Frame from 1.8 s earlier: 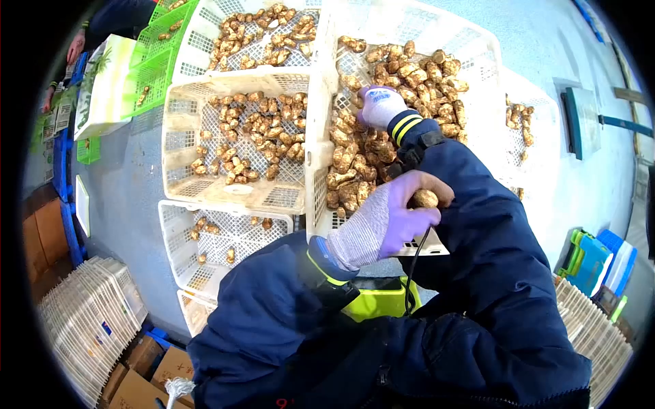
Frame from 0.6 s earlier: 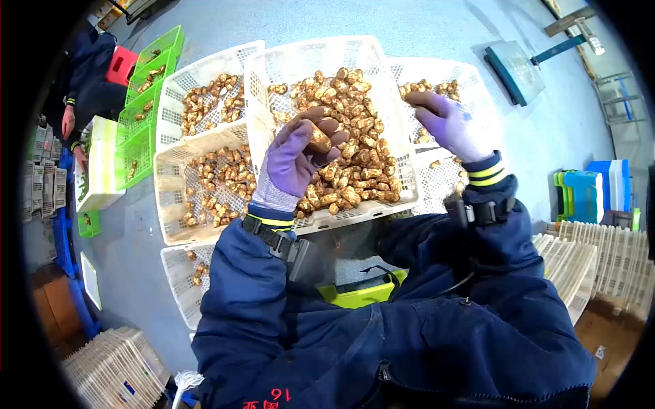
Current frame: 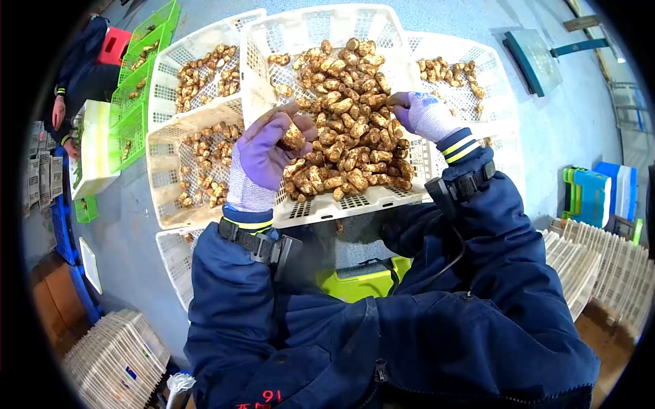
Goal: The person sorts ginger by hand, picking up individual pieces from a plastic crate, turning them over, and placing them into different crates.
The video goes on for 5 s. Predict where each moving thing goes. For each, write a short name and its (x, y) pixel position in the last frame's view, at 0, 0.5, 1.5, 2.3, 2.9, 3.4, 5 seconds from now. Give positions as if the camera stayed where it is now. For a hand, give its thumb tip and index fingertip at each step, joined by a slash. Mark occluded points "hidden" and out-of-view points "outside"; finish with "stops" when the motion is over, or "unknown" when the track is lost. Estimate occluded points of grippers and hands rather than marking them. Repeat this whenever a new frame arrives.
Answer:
pale oblong ginger piece: hidden hidden (314, 125) (319, 141) hidden hidden hidden
round-headed brown ginger piece: hidden hidden hidden (339, 120) (344, 114) (225, 71) hidden
left hand: (276, 118)/(293, 108) (246, 113)/(274, 105) (302, 126)/(316, 119) (290, 114)/(321, 128) (335, 130)/(332, 114) (220, 85)/(244, 79) (240, 78)/(263, 78)
right hand: (397, 109)/(391, 103) (346, 109)/(343, 100) (370, 117)/(360, 103) (351, 130)/(330, 114) (366, 123)/(354, 94) (408, 97)/(400, 85) (400, 116)/(392, 108)

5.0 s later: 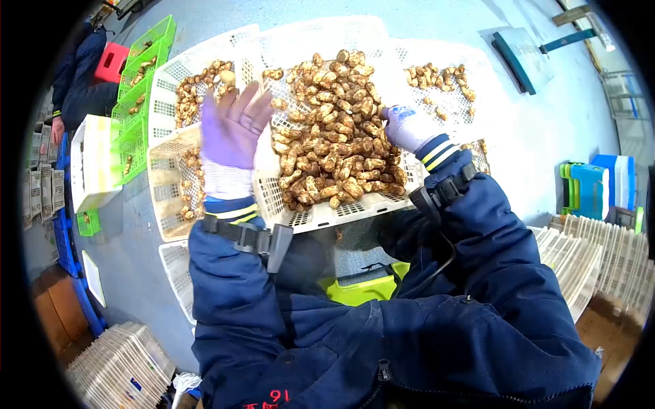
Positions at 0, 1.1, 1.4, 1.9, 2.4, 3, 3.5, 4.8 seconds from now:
plump tan ginger piece: hidden hidden (305, 139) (299, 135) (296, 135) (308, 158) (271, 142) (212, 143)
left hand: (235, 95)/(257, 94) (290, 129)/(305, 124) (284, 128)/(313, 118) (291, 127)/(300, 113) (278, 129)/(299, 108) (318, 128)/(325, 116) (256, 108)/(275, 107) (191, 124)/(203, 103)
right hand: (390, 124)/(382, 116) (341, 119)/(326, 115) (348, 132)/(346, 125) (339, 152)/(329, 140) (367, 135)/(358, 125) (365, 118)/(353, 97) (373, 131)/(368, 123) (323, 130)/(318, 121)

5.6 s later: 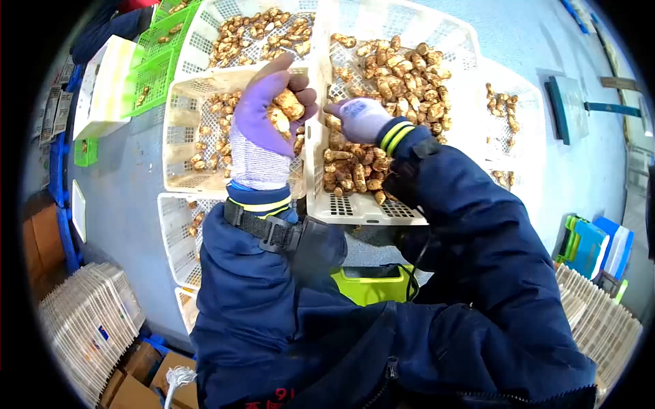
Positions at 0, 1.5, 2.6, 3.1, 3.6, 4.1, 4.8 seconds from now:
plump tan ginger piece: (278, 121) hidden (329, 115) (383, 166) (388, 186) (247, 177) (335, 163)
pale oblong ginger piece: (290, 103) hidden (352, 107) (403, 164) (411, 174) (391, 161) (361, 143)
long mottled ginger piece: hidden hidden (359, 77) (417, 122) (429, 128) hidden hidden
mottled tan ginger piece: hidden hidden hidden (499, 153) (508, 134) (513, 155) (465, 151)
left hand: (278, 82)/(287, 59) (332, 77)/(324, 70) (314, 56)/(357, 54) (416, 113)/(419, 86) (442, 140)/(426, 93) (246, 112)/(249, 98) (303, 97)/(354, 60)
right hand: (347, 123)/(341, 109) (370, 70)/(372, 66) (415, 79)/(411, 68) (516, 143)/(476, 109) (521, 151)/(491, 99) (523, 180)/(496, 126) (472, 164)/(446, 131)

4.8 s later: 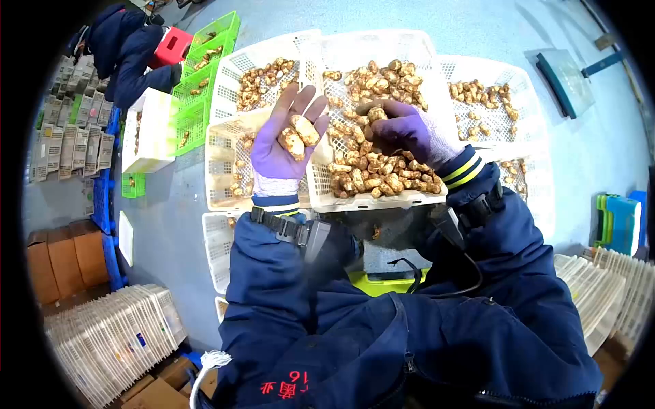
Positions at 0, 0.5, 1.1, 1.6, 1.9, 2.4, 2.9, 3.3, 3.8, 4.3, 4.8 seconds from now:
mottled tan ginger piece: (377, 118) (376, 109) (339, 121) (377, 137) (355, 134) (348, 132) (342, 130) (351, 136) (339, 137) (344, 148) (336, 141)
left hand: (263, 111)/(293, 88) (264, 114)/(265, 104) (346, 119)/(352, 113) (385, 148)/(389, 146) (366, 141)/(371, 130) (363, 138)/(365, 120) (360, 132)/(365, 115) (364, 127)/(374, 103) (354, 122)/(356, 105) (355, 122)/(361, 110) (326, 114)/(361, 114)
right hand: (380, 123)/(362, 110) (383, 122)/(367, 113) (414, 120)/(408, 112) (393, 159)/(389, 147) (388, 135)/(389, 125) (382, 120)/(375, 128) (389, 135)/(387, 111) (390, 130)/(384, 144) (420, 101)/(415, 111) (395, 125)/(392, 95) (383, 149)/(368, 106)

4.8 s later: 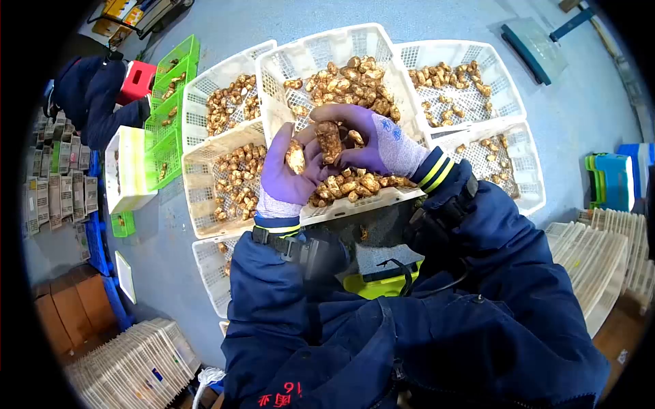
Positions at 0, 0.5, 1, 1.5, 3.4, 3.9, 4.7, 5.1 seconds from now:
mottled tan ginger piece: (295, 156) (300, 158) (243, 187) (187, 221) (239, 183) (248, 166) (235, 230) (139, 251)
thick dark brown ginger piece: (329, 141) (327, 139) (213, 203) hidden hidden hidden hidden hidden
small brown ginger piece: hidden hidden hidden hidden hidden hidden (424, 109) (439, 123)
left hand: (280, 131)/(316, 123) (288, 133)/(307, 124) (226, 207)/(229, 194) (171, 208)/(171, 182) (222, 168)/(234, 156) (226, 165)/(247, 148) (224, 233)/(222, 214) (124, 240)/(130, 212)
right hand: (341, 156)/(317, 116) (332, 160)/(318, 113) (362, 200)/(352, 190) (371, 245)/(370, 243) (338, 132)/(323, 125) (310, 157)/(308, 153) (429, 97)/(413, 91) (447, 99)/(421, 97)

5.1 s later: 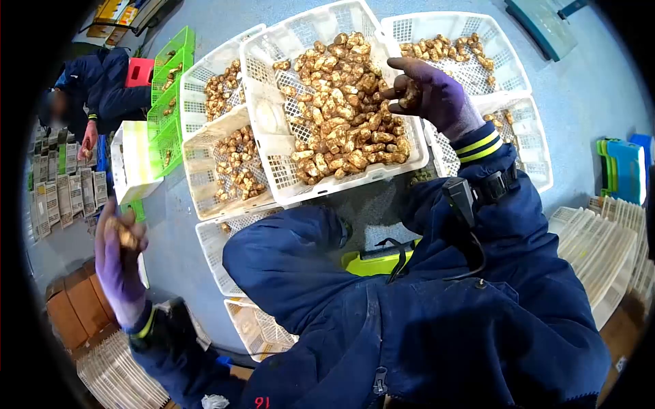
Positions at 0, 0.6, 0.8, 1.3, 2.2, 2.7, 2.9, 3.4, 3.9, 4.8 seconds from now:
slender ginger piece: hidden hidden hidden hidden (343, 106) (322, 97) (320, 115) hidden hidden hidden
left hand: (114, 229)/(120, 204) (205, 131)/(196, 124) (224, 124)/(223, 116) (268, 130)/(277, 121) (272, 118)/(275, 108) (294, 105)/(310, 100) (315, 113)/(327, 110) (223, 101)/(242, 96) (247, 110)/(261, 105) (228, 117)/(249, 100)
right hand: (415, 67)/(391, 67) (345, 99)/(342, 91) (306, 113)/(304, 101) (296, 113)/(296, 103) (328, 74)/(321, 85) (322, 83)/(307, 65) (313, 96)/(300, 74) (332, 90)/(329, 85) (305, 96)/(309, 87) (357, 71)/(350, 56)

